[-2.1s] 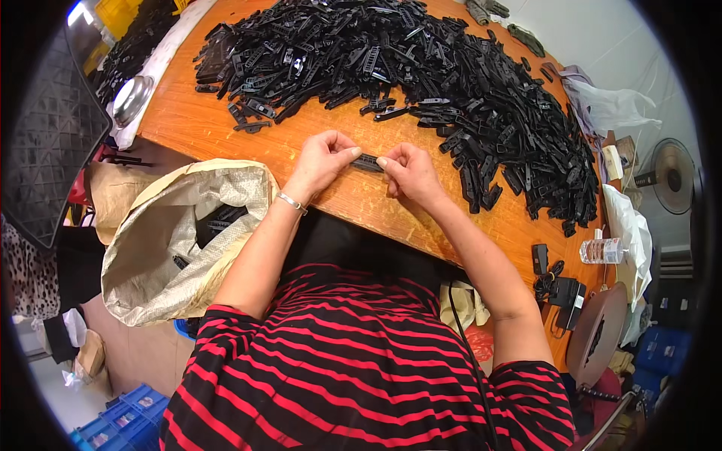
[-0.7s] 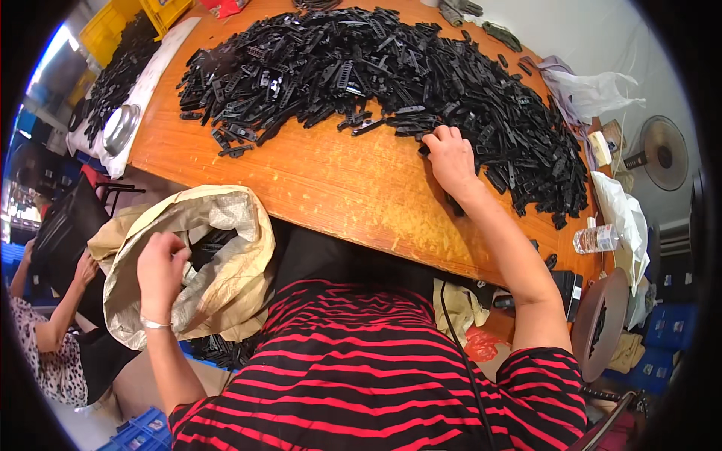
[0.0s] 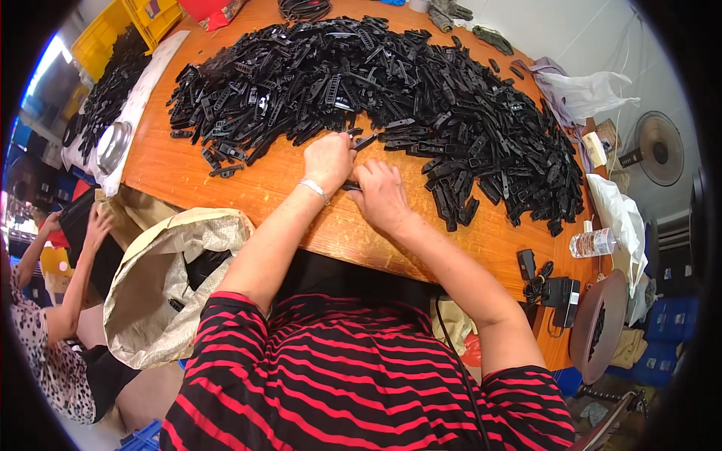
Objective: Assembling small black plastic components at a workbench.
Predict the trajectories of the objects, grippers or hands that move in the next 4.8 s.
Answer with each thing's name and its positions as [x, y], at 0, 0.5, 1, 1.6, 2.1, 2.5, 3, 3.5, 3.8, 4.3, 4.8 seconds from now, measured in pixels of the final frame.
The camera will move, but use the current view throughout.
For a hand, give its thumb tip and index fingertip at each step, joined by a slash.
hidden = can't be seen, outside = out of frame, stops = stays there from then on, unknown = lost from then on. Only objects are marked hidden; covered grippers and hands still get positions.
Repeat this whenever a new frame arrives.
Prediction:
black plastic clip base: [353, 186] [357, 188] [360, 190] [358, 191] [246, 234] hidden hidden hidden hidden hidden hidden
black plastic clip lever: [363, 143] [357, 157] [361, 181] [356, 183] [246, 230] hidden hidden hidden hidden hidden hidden
black plastic clip base: hidden hidden hidden hidden hidden [395, 146] [376, 164] [375, 162] [377, 162] [376, 163] [333, 192]
left hand: [350, 151]/[344, 146] [362, 177]/[356, 172] [353, 171]/[347, 172] [345, 176]/[337, 176] [227, 228]/[218, 227] [246, 277]/[244, 263] outside outside outside [232, 190]/[234, 175] [232, 180]/[229, 169]
right hand: [352, 191]/[356, 178] [366, 164]/[360, 164] [370, 177]/[379, 183] [362, 185]/[378, 188] [391, 168]/[398, 162] [398, 153]/[401, 143] [378, 171]/[382, 157] [378, 168]/[381, 155] [379, 168]/[383, 155] [382, 169]/[384, 159] [343, 198]/[343, 188]

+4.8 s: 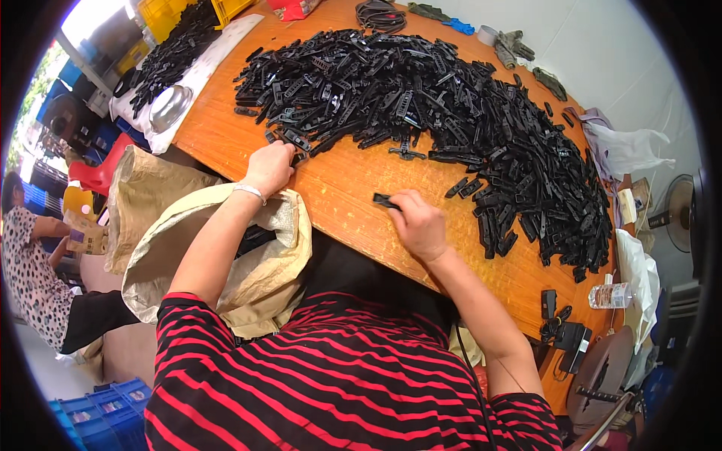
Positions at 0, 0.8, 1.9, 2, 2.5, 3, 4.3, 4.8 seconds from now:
black plastic clip base: [386, 201] [381, 207] [373, 209] [373, 209] hidden hidden hidden hidden
black plastic clip lever: [297, 159] [388, 190] [372, 204] [371, 203] hidden hidden hidden hidden
black plastic clip base: hidden hidden [458, 189] [458, 189] [451, 191] [434, 191] [394, 195] [389, 198]
black plastic clip lever: [407, 153] [407, 153] [407, 153] [407, 153] [407, 153] [404, 153] [396, 187] [389, 192]
left hand: [287, 168]/[287, 157] [387, 179]/[376, 181] [367, 194]/[356, 193] [368, 195]/[355, 194] [201, 231]/[193, 229] [385, 160]/[386, 149] [387, 179]/[381, 179] [381, 185]/[371, 184]
right hand: [394, 209]/[396, 199] [397, 184]/[394, 184] [378, 204]/[398, 202] [376, 204]/[397, 201] [453, 184]/[454, 180] [432, 194]/[438, 192] [404, 181]/[409, 188] [399, 188]/[413, 192]

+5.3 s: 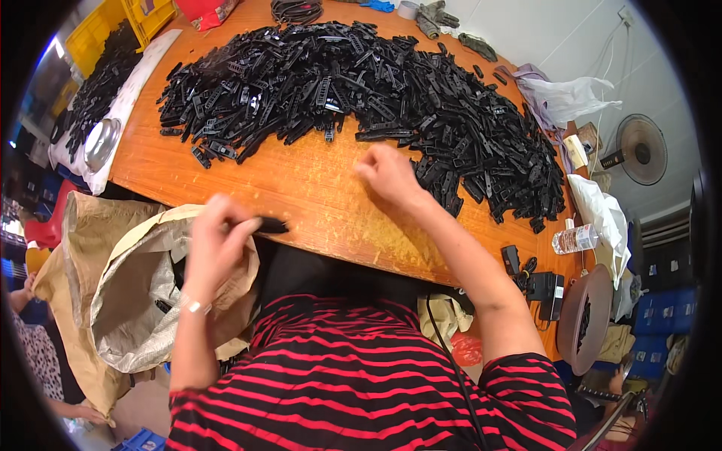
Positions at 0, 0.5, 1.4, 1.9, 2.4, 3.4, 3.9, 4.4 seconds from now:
black plastic clip base: hidden hidden [340, 190] [340, 190] [346, 189] [329, 197] stops
black plastic clip lever: hidden hidden [332, 173] [330, 172] [332, 169] [332, 183] [327, 191] [326, 194]
black plastic clip base: hidden hidden [347, 155] [343, 157] [345, 155] [324, 169] stops
left hand: [249, 221]/[239, 222] [177, 267]/[171, 261] [323, 177]/[321, 168] [322, 170]/[320, 164] [336, 191]/[333, 180] [316, 183]/[323, 178] [316, 187]/[311, 187] [315, 193]/[304, 195]
right hand: [357, 166]/[367, 164] [385, 123]/[386, 97] [381, 154]/[379, 146] [362, 160]/[362, 156] [356, 155]/[356, 147] [337, 166]/[342, 168] [332, 179]/[340, 184] [331, 184]/[349, 182]

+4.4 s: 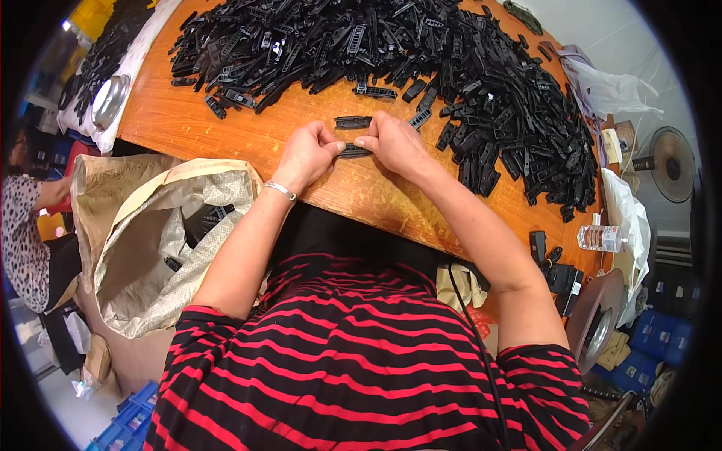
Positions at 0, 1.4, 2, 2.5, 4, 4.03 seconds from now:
black plastic clip base: [353, 122] [357, 128] [342, 147] [358, 144] hidden hidden
black plastic clip lever: hidden [386, 153] [359, 144] [359, 136] hidden hidden
left hand: [341, 146]/[329, 148] [348, 137]/[350, 118] [347, 142]/[352, 139] [352, 126]/[347, 126] [172, 231]/[167, 221] [174, 229]/[167, 218]
right hand: [359, 138]/[379, 137] [385, 158]/[393, 160] [369, 135]/[370, 138] [365, 129]/[372, 132] [441, 132]/[436, 126] [443, 133]/[436, 128]

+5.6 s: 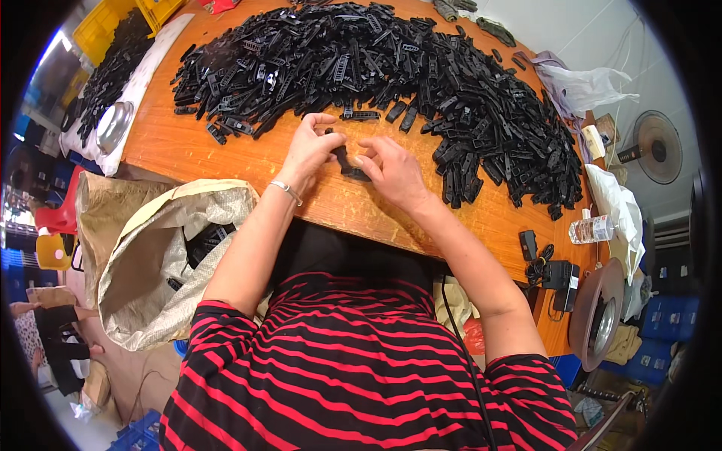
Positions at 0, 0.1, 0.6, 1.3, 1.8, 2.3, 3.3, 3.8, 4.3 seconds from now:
black plastic clip base: [357, 174] [353, 173] [355, 176] [356, 177] [318, 210] hidden hidden hidden hidden
black plastic clip lever: [337, 150] [356, 150] [357, 168] [356, 170] [322, 205] hidden hidden hidden hidden
black plastic clip base: hidden hidden hidden hidden hidden [401, 165] [356, 175] stops
black plastic clip lever: [361, 115] [361, 115] [361, 115] [361, 115] [361, 115] [361, 115] [364, 117] [353, 152] [360, 167]
black plastic clip base: hidden hidden hidden hidden hidden [416, 164] [362, 135] stops
left hand: [341, 137]/[334, 126] [346, 130]/[340, 125] [354, 152]/[346, 155] [347, 161]/[337, 162] [296, 198]/[289, 198] [188, 250]/[182, 243] [356, 122]/[354, 112] [357, 160]/[350, 148] [351, 160]/[344, 160]
right hand: [356, 161]/[362, 150] [355, 156]/[358, 145] [367, 165]/[371, 168] [364, 169]/[376, 173] [393, 193]/[400, 189] [429, 178]/[436, 159] [356, 185]/[364, 177] [372, 145]/[374, 136] [369, 160]/[374, 165]

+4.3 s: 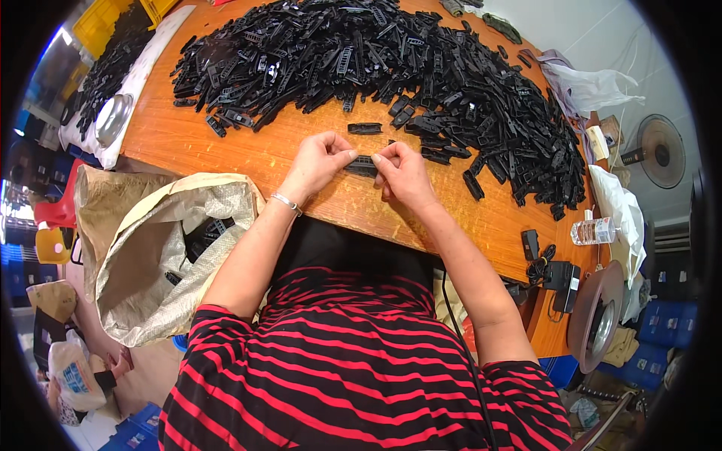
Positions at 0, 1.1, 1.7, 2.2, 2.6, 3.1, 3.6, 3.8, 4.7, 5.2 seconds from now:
black plastic clip lever: [363, 161] [354, 176] hidden hidden hidden hidden hidden hidden hidden hidden
black plastic clip base: [364, 129] [364, 129] [364, 131] [348, 159] [329, 170] [336, 171] [336, 171] [335, 172] hidden hidden
black plastic clip lever: hidden hidden hidden hidden [301, 129] [339, 161] [335, 164] [334, 164] hidden hidden
black plastic clip base: [405, 153] [405, 153] [405, 153] [405, 153] [405, 153] [405, 153] [405, 153] [405, 153] [405, 150] [389, 153]
left hand: [355, 154]/[348, 154] [340, 176]/[333, 166] [196, 250]/[188, 240] [275, 128]/[267, 113] [294, 141]/[286, 130] [328, 157]/[323, 154] [323, 158]/[317, 160] [323, 161]/[314, 164] [181, 248]/[176, 245] [321, 125]/[320, 97]
right hand: [373, 155]/[377, 159] [361, 176]/[370, 175] [369, 135]/[373, 124] [357, 165]/[358, 153] [334, 163]/[341, 144] [350, 153]/[351, 157] [344, 158]/[352, 161] [342, 159]/[353, 161] [398, 155]/[406, 145] [387, 161]/[391, 151]

